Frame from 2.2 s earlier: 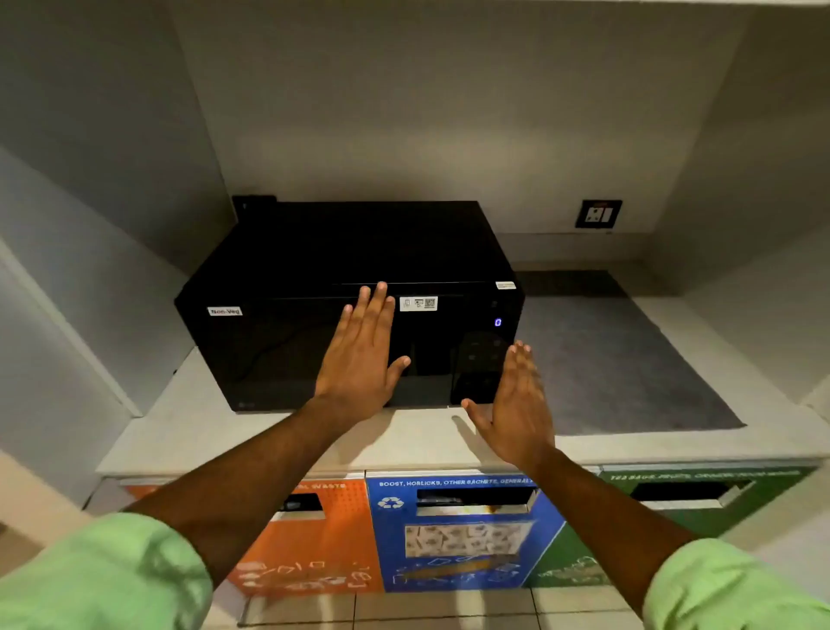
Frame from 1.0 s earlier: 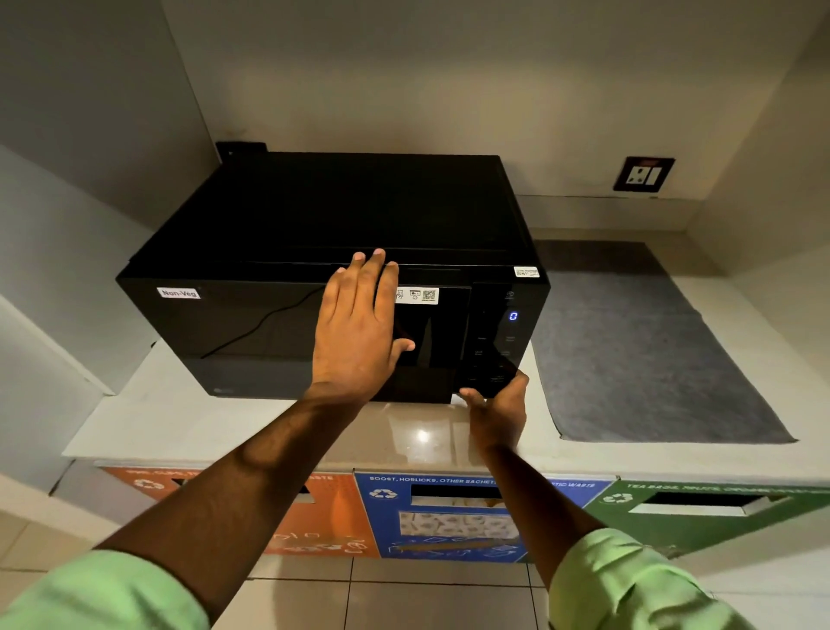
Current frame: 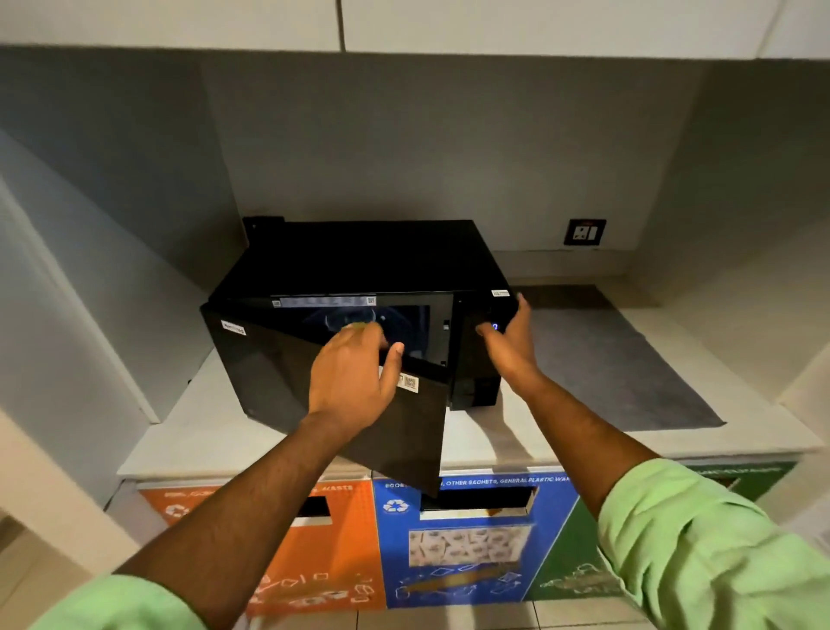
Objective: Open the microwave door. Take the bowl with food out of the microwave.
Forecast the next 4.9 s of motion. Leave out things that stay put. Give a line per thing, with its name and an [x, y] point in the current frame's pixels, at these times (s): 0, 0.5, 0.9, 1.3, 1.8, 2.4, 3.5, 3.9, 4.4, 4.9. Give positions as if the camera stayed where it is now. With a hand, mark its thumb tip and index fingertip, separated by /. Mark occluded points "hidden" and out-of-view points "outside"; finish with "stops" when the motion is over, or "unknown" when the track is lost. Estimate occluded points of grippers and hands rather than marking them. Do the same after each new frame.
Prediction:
black microwave door: [327, 396] [272, 448] [178, 485] [158, 492] [202, 384] stops
glass bowl with yellow food: hidden [345, 329] [345, 329] [345, 329] [345, 329] [345, 329] [352, 328] [354, 327] [354, 335] [358, 368]
left hand: [397, 345]/[380, 354] [298, 377]/[244, 330] [260, 387]/[193, 337] [252, 399]/[191, 339] [302, 413]/[254, 369] [330, 371]/[304, 363] [326, 307]/[336, 309] [328, 312]/[341, 305] [325, 321]/[337, 312] [325, 353]/[339, 342]
right hand: [481, 330]/[513, 295] [466, 342]/[483, 286] [469, 352]/[483, 286] [472, 355]/[483, 286] [438, 379]/[462, 319] [368, 371]/[386, 347] [370, 305]/[362, 307] [371, 309]/[360, 304] [373, 314]/[359, 309] [378, 343]/[365, 336]

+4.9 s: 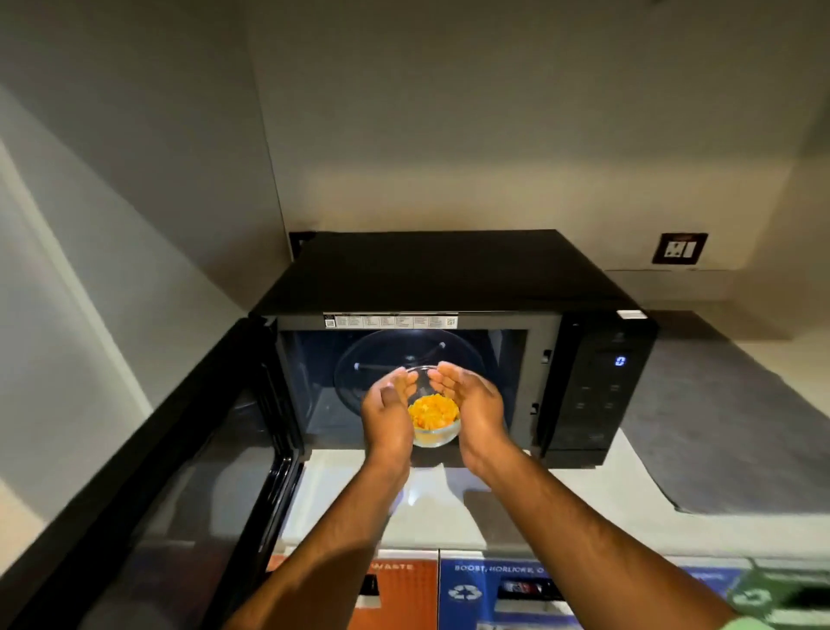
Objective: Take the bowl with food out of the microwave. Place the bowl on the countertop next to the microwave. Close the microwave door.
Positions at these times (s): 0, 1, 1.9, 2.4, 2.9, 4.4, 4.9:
glass bowl with yellow food: [432, 410] [615, 469] outside [775, 410] [742, 401] stops
left hand: [388, 390]/[405, 375] [551, 424]/[569, 403] [781, 399]/[786, 391] [750, 395]/[741, 396] [734, 397]/[727, 388] [686, 449]/[689, 453] [487, 459]/[453, 437]
right hand: [457, 378]/[440, 368] [669, 424]/[628, 399] outside/[823, 408] [813, 397]/[782, 398] [769, 397]/[758, 389] [765, 419]/[756, 430] [634, 362]/[616, 331]

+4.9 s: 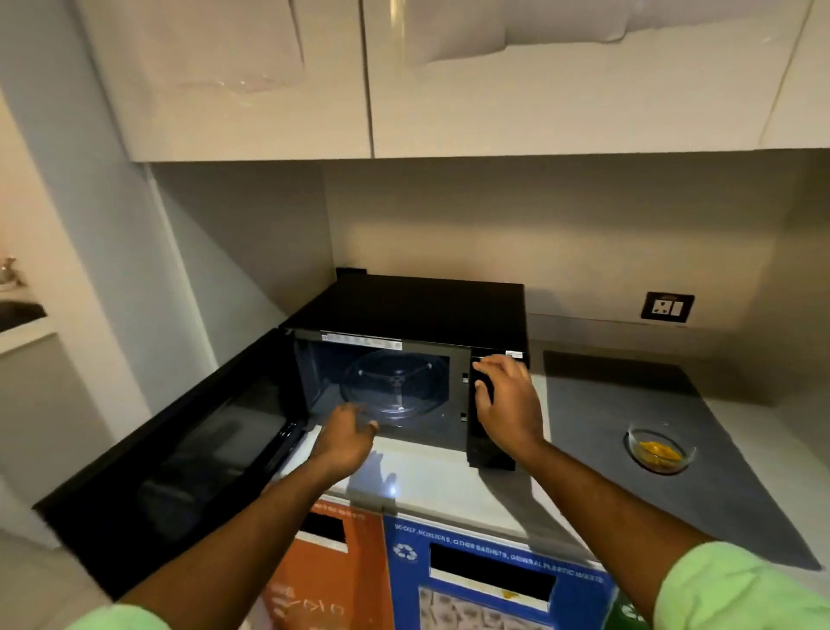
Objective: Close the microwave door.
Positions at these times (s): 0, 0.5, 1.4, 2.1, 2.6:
black microwave door: [192, 464] [201, 468] [337, 441] [367, 399] [367, 397]
left hand: [373, 424]/[364, 413] [200, 404]/[181, 405] [327, 389]/[341, 400] [384, 356]/[395, 356] [391, 347]/[391, 349]
right hand: [481, 383]/[477, 363] [480, 382]/[484, 350] [477, 387]/[480, 352] stops

